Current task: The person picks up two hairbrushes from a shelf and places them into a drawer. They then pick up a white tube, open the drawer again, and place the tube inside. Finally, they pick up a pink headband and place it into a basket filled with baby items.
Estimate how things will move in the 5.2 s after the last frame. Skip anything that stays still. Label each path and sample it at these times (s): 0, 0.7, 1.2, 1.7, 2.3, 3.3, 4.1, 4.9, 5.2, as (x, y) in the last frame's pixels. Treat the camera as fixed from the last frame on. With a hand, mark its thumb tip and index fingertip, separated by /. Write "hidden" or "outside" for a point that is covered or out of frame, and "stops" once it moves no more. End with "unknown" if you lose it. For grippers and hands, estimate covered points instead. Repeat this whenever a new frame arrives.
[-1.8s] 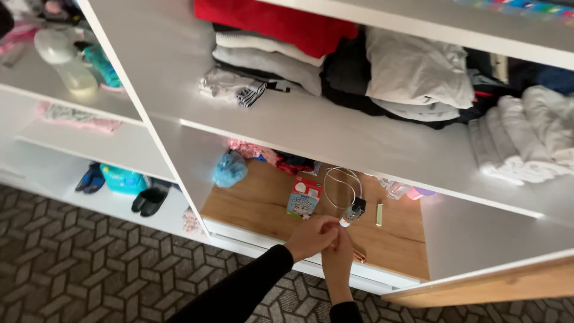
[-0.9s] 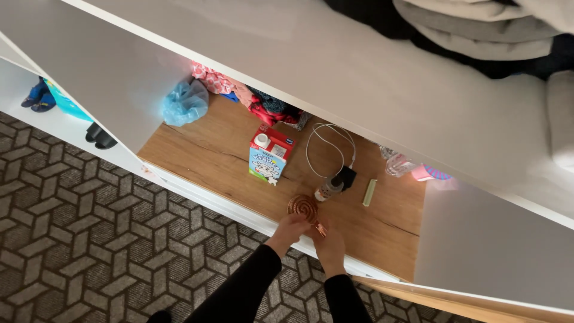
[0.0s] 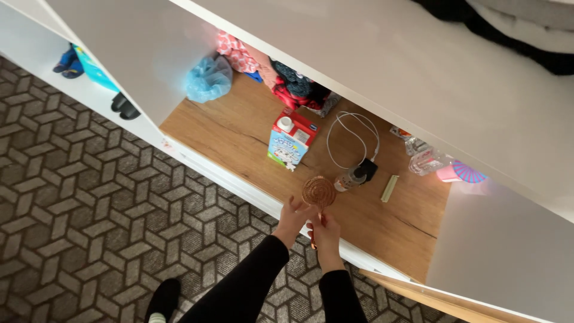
copper spiral hairbrush: (318, 203) (152, 136) outside outside outside outside outside outside outside
left hand: (320, 206)/(292, 196) (171, 114)/(173, 113) outside outside outside outside outside outside outside
right hand: (312, 213)/(313, 213) (160, 145)/(161, 153) outside outside outside outside outside outside outside

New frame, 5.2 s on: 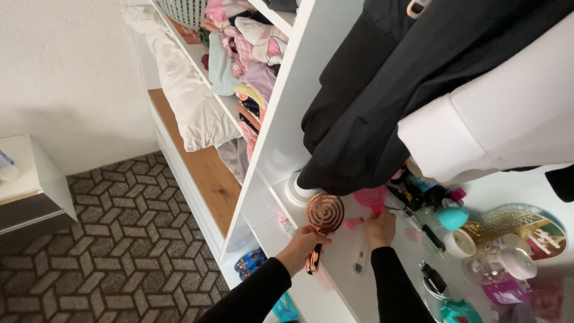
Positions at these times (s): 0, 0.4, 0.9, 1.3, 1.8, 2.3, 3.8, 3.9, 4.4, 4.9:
copper spiral hairbrush: (322, 225) (329, 224) (282, 235) (171, 220) outside outside (107, 134) (114, 137) (128, 151) (135, 160)
pink spiral hairbrush: (372, 200) (370, 207) (314, 229) (206, 211) (51, 184) (25, 107) (123, 140) (129, 143) (142, 153) (148, 160)
white lower drawer: (190, 206) (190, 206) (190, 206) (190, 206) (190, 206) (190, 206) (190, 206) (190, 206) (190, 206) (185, 194)
left hand: (328, 243)/(330, 233) (340, 242)/(338, 230) (293, 243)/(295, 245) (187, 243)/(191, 241) (5, 223)/(13, 215) outside/(3, 119) (107, 141)/(112, 140) (115, 145)/(118, 144) (133, 155)/(134, 157) (140, 164)/(140, 165)
right hand: (370, 219)/(380, 209) (363, 218)/(359, 222) (302, 245)/(299, 237) (182, 247)/(185, 237) outside/(18, 210) outside (111, 151)/(106, 152) (117, 152)/(112, 153) (149, 172)/(161, 173) (179, 190)/(191, 188)

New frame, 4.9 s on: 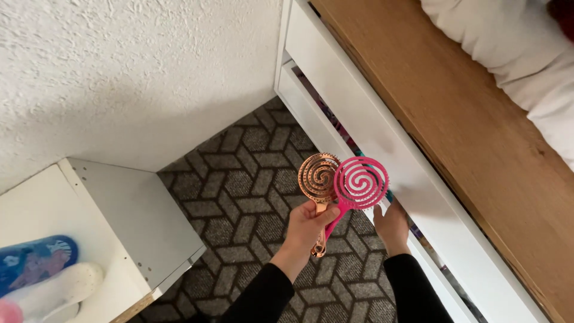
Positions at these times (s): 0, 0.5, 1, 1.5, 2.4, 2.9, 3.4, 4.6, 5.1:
copper spiral hairbrush: (320, 192) (323, 203) (309, 218) (286, 238) (309, 241) (299, 242) (278, 242) (318, 233) (323, 229)
pink spiral hairbrush: (355, 191) (356, 202) (341, 217) (318, 238) (339, 247) (347, 251) (315, 245) (305, 216) (305, 216)
white lower drawer: (381, 206) (376, 211) (357, 223) (342, 222) (326, 225) stops
left hand: (344, 210)/(335, 204) (341, 223)/(339, 214) (327, 235)/(325, 228) (306, 254)/(303, 246) (325, 255)/(324, 252) (310, 251)/(310, 254) (292, 250)/(288, 246) (306, 261)/(311, 244) (296, 295)/(300, 264)
right hand: (374, 206)/(394, 196) (376, 218)/(387, 210) (347, 234)/(351, 233) (304, 265)/(312, 260) (330, 255)/(325, 247) (352, 263)/(346, 260) (323, 255)/(322, 253) (334, 258)/(330, 237) (285, 307)/(303, 270)

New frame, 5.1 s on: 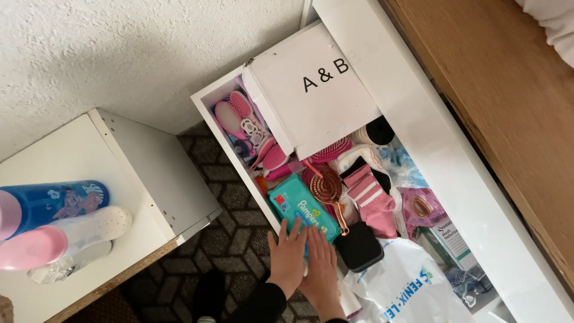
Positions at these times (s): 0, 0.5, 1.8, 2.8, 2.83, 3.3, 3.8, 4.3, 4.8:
white lower drawer: (336, 184) (341, 184) (392, 181) (386, 160) stops
left hand: (301, 253)/(307, 225) (303, 257)/(317, 225) (364, 239)/(378, 215) (415, 312)/(449, 265) outside/(467, 279) unknown
right hand: (290, 262)/(309, 229) (299, 256)/(306, 228) (397, 210)/(409, 181) (441, 252)/(415, 236) (456, 263)/(431, 244) unknown

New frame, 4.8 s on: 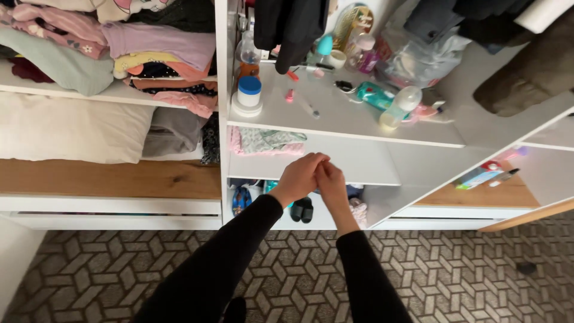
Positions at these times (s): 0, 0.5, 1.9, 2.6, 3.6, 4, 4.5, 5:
slim translucent white tube: (309, 108) (309, 108) (307, 103) (311, 107) (211, 158) (116, 231) (34, 247) (7, 218)
small pink nail clipper: (290, 96) (290, 96) (286, 91) (294, 100) hidden hidden hidden outside
left hand: (316, 175)/(326, 160) (311, 139)/(315, 128) (292, 100)/(281, 90) (295, 102)/(289, 104) (211, 162)/(220, 164) (121, 225)/(134, 223) (41, 242)/(54, 239) (11, 214)/(21, 215)
right hand: (319, 165)/(314, 171) (313, 131)/(311, 136) (305, 99)/(310, 98) (307, 103)/(312, 101) (218, 165)/(219, 158) (111, 252)/(112, 234) (21, 266)/(24, 247) outside/(6, 216)

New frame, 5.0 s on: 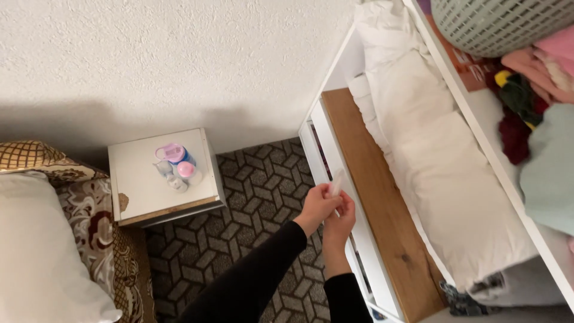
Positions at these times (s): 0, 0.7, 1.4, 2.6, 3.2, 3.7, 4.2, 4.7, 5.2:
white lower drawer: (332, 211) (332, 211) (332, 211) (327, 208) (315, 205) (308, 205) (303, 202) stops
slim translucent white tube: (336, 189) (330, 169) (311, 182) (308, 193) (302, 199) (294, 206) (295, 206) (297, 239) (290, 256)
small pink nail clipper: (327, 192) (324, 169) (306, 182) (305, 190) (298, 197) (290, 205) (291, 205) (290, 217) (293, 233)
left hand: (344, 197)/(343, 199) (333, 175)/(331, 175) (313, 183)/(312, 181) (313, 193)/(310, 189) (306, 200)/(303, 196) (297, 208)/(294, 202) (300, 207)/(295, 205) (293, 218)/(290, 217) (294, 234)/(294, 233)
right hand: (325, 196)/(341, 192) (323, 179)/(333, 173) (314, 188)/(312, 184) (321, 212)/(331, 202) (305, 213)/(307, 211) (290, 220)/(292, 217) (288, 220)/(296, 214) (295, 245)/(300, 240) (288, 259)/(292, 255)

